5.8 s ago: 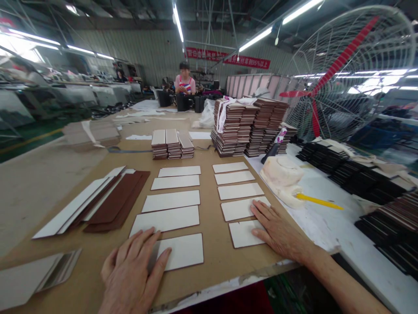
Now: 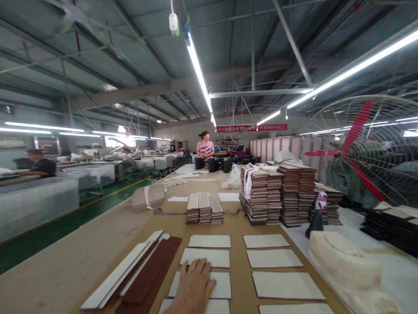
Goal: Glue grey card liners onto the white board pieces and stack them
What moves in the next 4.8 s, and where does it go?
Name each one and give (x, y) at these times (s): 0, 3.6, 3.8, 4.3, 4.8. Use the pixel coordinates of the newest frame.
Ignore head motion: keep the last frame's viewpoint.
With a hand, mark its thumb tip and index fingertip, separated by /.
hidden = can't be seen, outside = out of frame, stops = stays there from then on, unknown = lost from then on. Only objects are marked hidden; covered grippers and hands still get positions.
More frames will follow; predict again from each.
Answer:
left hand: (213, 277)/(214, 263) (207, 263)/(209, 263) (206, 258)/(208, 255) (220, 294)/(223, 285) outside

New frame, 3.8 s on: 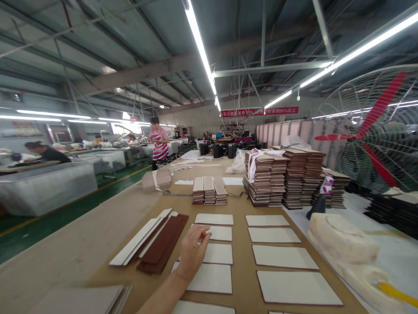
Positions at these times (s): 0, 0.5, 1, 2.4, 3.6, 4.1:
yellow-handled glue brush: (400, 297) (400, 297) (400, 297) outside outside outside
left hand: (210, 233)/(212, 231) (222, 262)/(225, 255) outside outside outside outside

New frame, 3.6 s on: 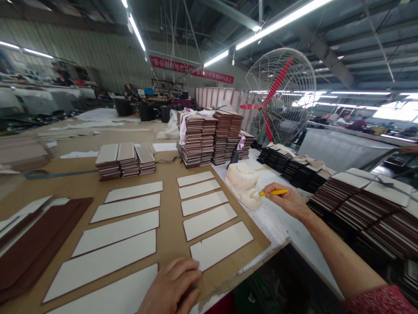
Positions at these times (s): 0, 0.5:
right hand: (266, 194)/(265, 194) (274, 191)/(274, 192)

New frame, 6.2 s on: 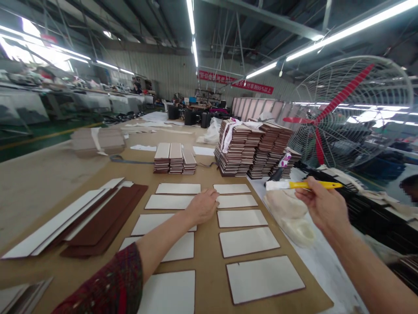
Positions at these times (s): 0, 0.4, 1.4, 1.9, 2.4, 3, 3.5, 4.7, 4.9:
yellow-handled glue brush: (303, 185) (239, 178) (242, 180) (252, 177) (255, 174) (238, 178) (250, 177) (248, 188) (241, 189)
left hand: (218, 202)/(220, 197) (219, 204)/(219, 196) (220, 205)/(220, 199) (219, 205)/(219, 200) (219, 204)/(219, 201) (220, 204)/(219, 201) (220, 204)/(219, 201) (219, 217)/(220, 216) (217, 221)/(220, 214)
right hand: (305, 177)/(306, 181) (244, 170)/(242, 174) (243, 173)/(242, 175) (251, 170)/(251, 173) (253, 168)/(255, 171) (238, 170)/(238, 173) (248, 170)/(249, 173) (249, 178)/(247, 181) (242, 180)/(241, 183)

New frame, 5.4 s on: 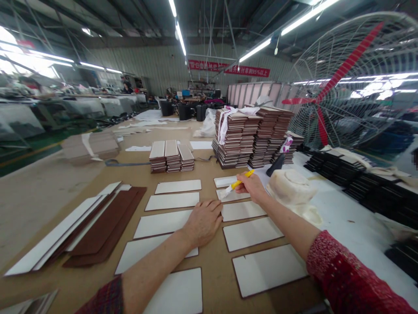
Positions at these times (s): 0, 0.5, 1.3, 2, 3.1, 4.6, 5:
yellow-handled glue brush: (238, 183) (252, 179) (266, 174) (247, 199) (277, 195) (267, 222) (289, 219)
left hand: (222, 216)/(225, 208) (222, 217)/(225, 208) (222, 215)/(224, 207) (226, 242)/(228, 228) (225, 241)/(229, 228) (238, 290)/(238, 265) (237, 290)/(238, 264)
right hand: (236, 174)/(236, 177) (248, 171)/(248, 174) (262, 165)/(264, 170) (249, 190)/(249, 190) (272, 186)/(273, 193) (265, 212)/(266, 216) (286, 208)/(288, 213)

